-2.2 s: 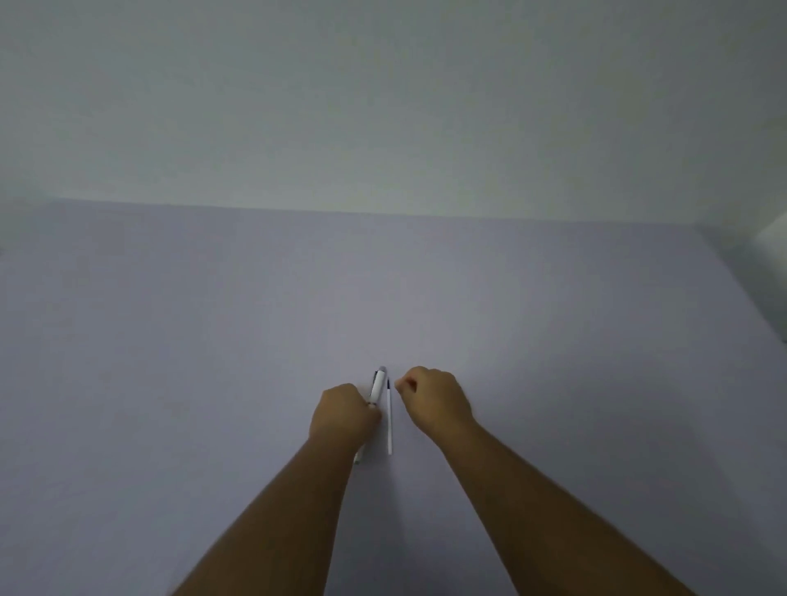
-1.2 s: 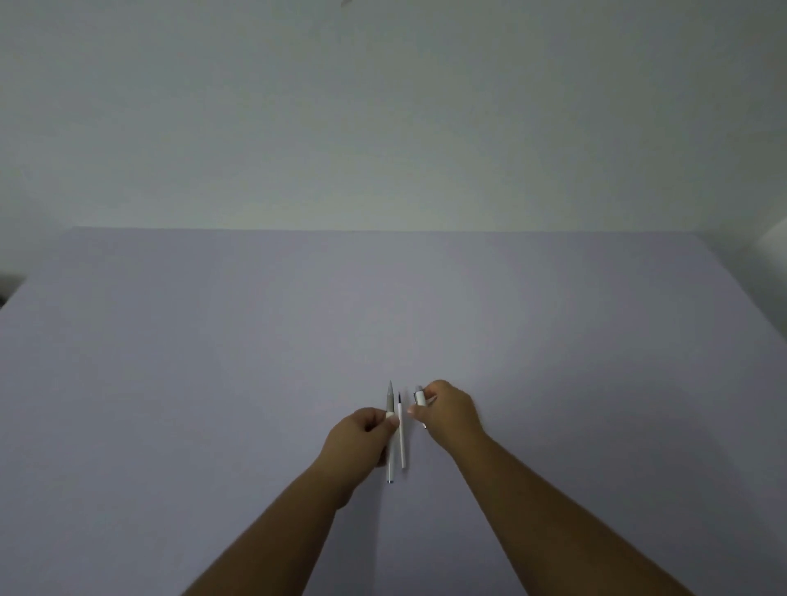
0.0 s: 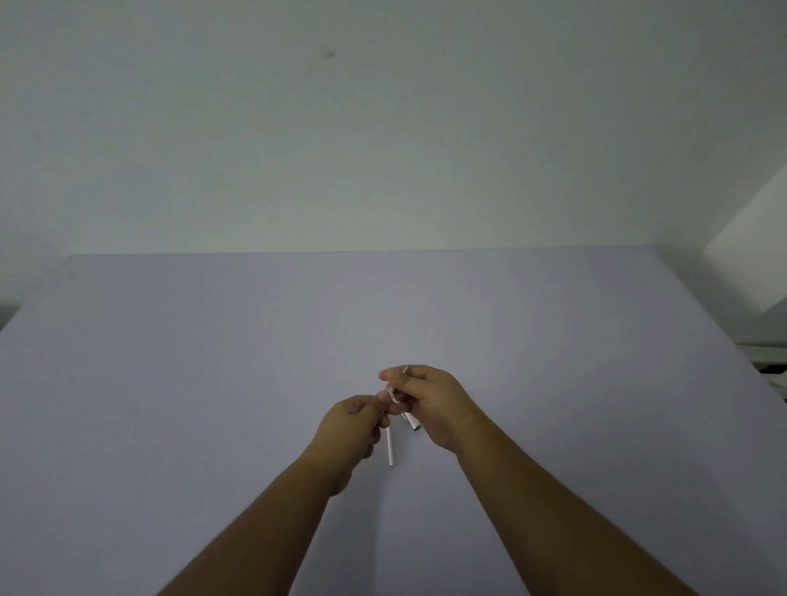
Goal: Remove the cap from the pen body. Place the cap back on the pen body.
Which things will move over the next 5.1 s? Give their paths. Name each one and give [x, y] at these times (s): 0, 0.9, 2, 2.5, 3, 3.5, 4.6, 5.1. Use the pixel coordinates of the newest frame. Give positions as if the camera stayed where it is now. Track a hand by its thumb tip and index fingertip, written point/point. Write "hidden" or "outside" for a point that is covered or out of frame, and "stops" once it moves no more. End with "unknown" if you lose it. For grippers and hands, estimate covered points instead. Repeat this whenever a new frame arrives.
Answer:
silver pen grip section: [398, 379] [400, 387] [403, 386] [404, 384] [410, 369] [426, 394] [422, 419] [422, 419]
clear refill with dark ink: hidden hidden hidden hidden [403, 398] [393, 385] [405, 391] [443, 410]
left hand: [384, 389]/[399, 413] [379, 394]/[394, 418] [383, 396]/[399, 418] [384, 392]/[399, 414] [382, 390]/[396, 402] [375, 399]/[387, 403] [392, 401]/[400, 404] [375, 412]/[384, 415]
right hand: [385, 372]/[380, 380] [387, 385]/[384, 386] [393, 381]/[391, 383] [391, 376]/[392, 385] [404, 368]/[397, 359] [424, 386]/[425, 387] [399, 392]/[400, 400] [436, 402]/[443, 413]

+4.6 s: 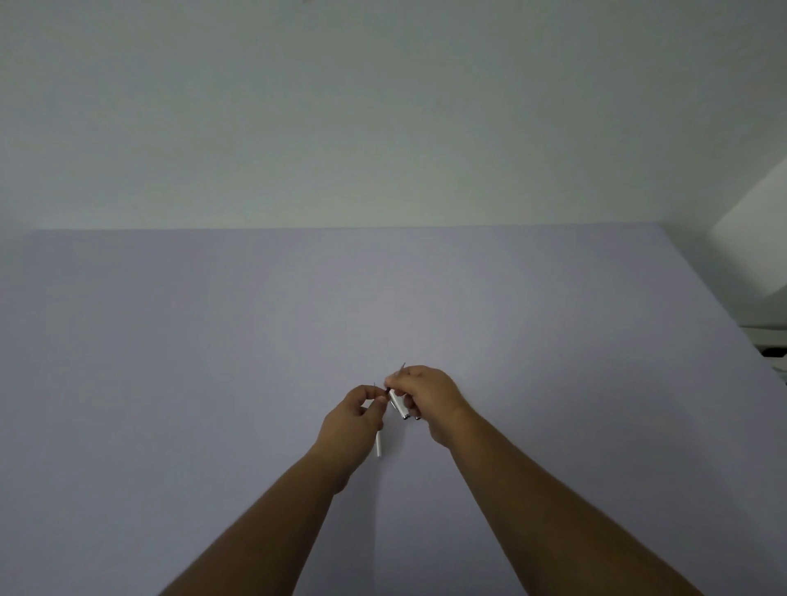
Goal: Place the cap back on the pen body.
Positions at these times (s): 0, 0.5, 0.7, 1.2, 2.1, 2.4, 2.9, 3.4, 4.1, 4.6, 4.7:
white pen barrel: [376, 404] [365, 402] [365, 401] [358, 398] [339, 412] [348, 411] [361, 410] [358, 404] [357, 409] [366, 412] [366, 413]
silver pen grip section: [416, 412] [416, 412] [416, 412] [416, 412] [416, 412] [416, 412] [416, 412] [416, 412] [403, 371] [389, 356] [390, 359]
white ink refill: [379, 439] [379, 439] [379, 439] [379, 439] [372, 371] [374, 369] [376, 383] [365, 383] [364, 388] [374, 392] [374, 393]
clear refill with dark ink: [390, 388] [434, 405] [432, 405] [416, 420] stops
left hand: [380, 391]/[388, 394] [361, 403]/[371, 405] [360, 403]/[370, 403] [357, 400]/[363, 397] [341, 416]/[338, 410] [352, 416]/[350, 411] [366, 414]/[363, 408] [366, 407]/[366, 387] [364, 411]/[366, 393] [374, 410]/[374, 397] [374, 412]/[375, 397]
right hand: [387, 382]/[388, 390] [427, 390]/[435, 402] [426, 390]/[435, 405] [424, 386]/[433, 392] [372, 373]/[374, 377] [375, 367]/[373, 374] [387, 355]/[387, 369] [421, 390]/[422, 401] [403, 370]/[407, 379] [390, 345]/[388, 352] [390, 349]/[387, 355]

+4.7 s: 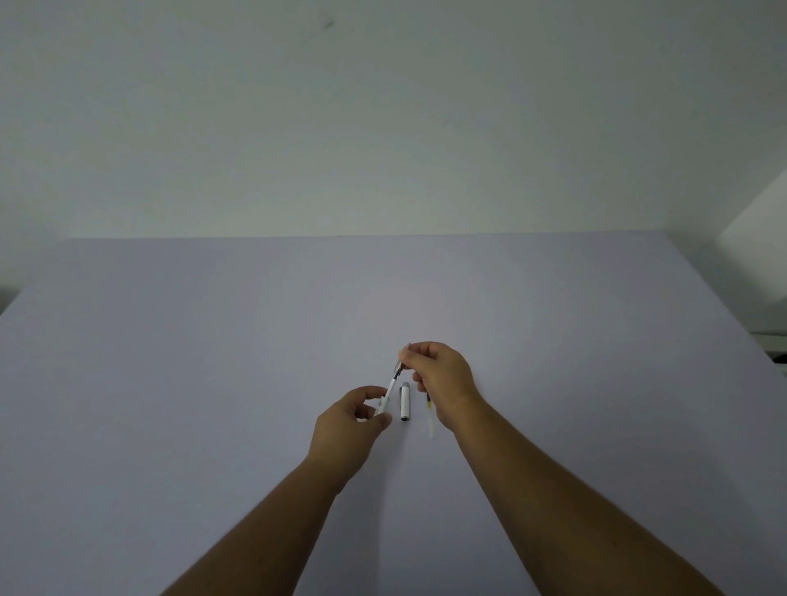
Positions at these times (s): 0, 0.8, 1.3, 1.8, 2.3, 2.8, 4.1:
silver pen grip section: [403, 358] [396, 376] [394, 381] [395, 376] [397, 382] stops
left hand: [389, 408]/[390, 392] [390, 409]/[388, 388] [387, 408]/[385, 403] stops
right hand: [403, 347]/[401, 354] [398, 364]/[395, 362] [382, 375]/[400, 391] [382, 365]/[386, 379] [380, 363]/[398, 383] [381, 367]/[400, 385] [380, 370]/[388, 381]

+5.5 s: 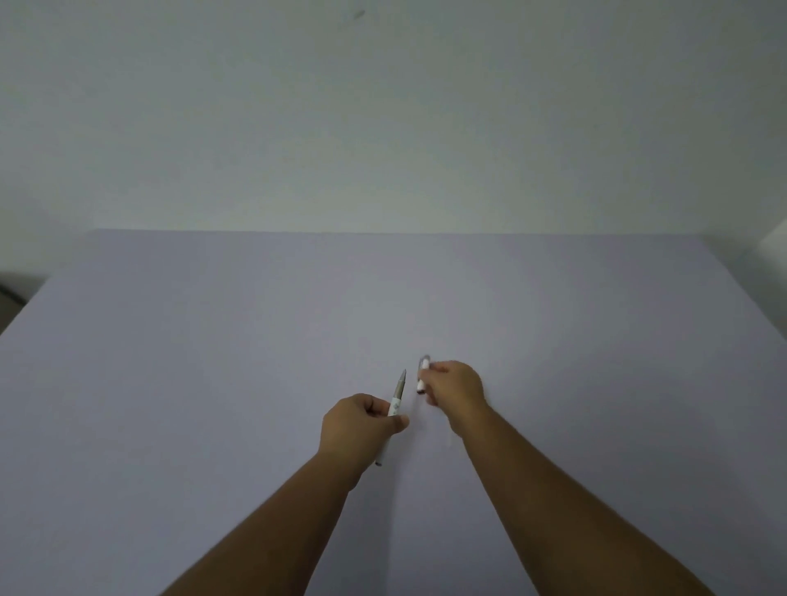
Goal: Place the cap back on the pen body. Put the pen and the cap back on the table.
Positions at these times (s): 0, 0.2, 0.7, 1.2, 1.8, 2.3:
white pen barrel: [389, 428] [396, 429] [406, 435] [406, 437] [408, 438] [409, 430]
white pen cap with clip: [423, 375] [430, 345] [419, 376] [417, 384] [409, 392] [408, 391]
clear refill with dark ink: [448, 431] [448, 431] [448, 431] [448, 431] [440, 410] [433, 416]
left hand: [406, 416]/[394, 418] [414, 418]/[400, 420] [425, 420]/[412, 422] [421, 421]/[411, 424] [423, 425]/[407, 425] [420, 423]/[404, 425]
right hand: [423, 366]/[418, 387] [427, 346]/[424, 349] [415, 375]/[413, 379] [418, 379]/[416, 388] [444, 413]/[443, 412] [436, 419]/[437, 420]

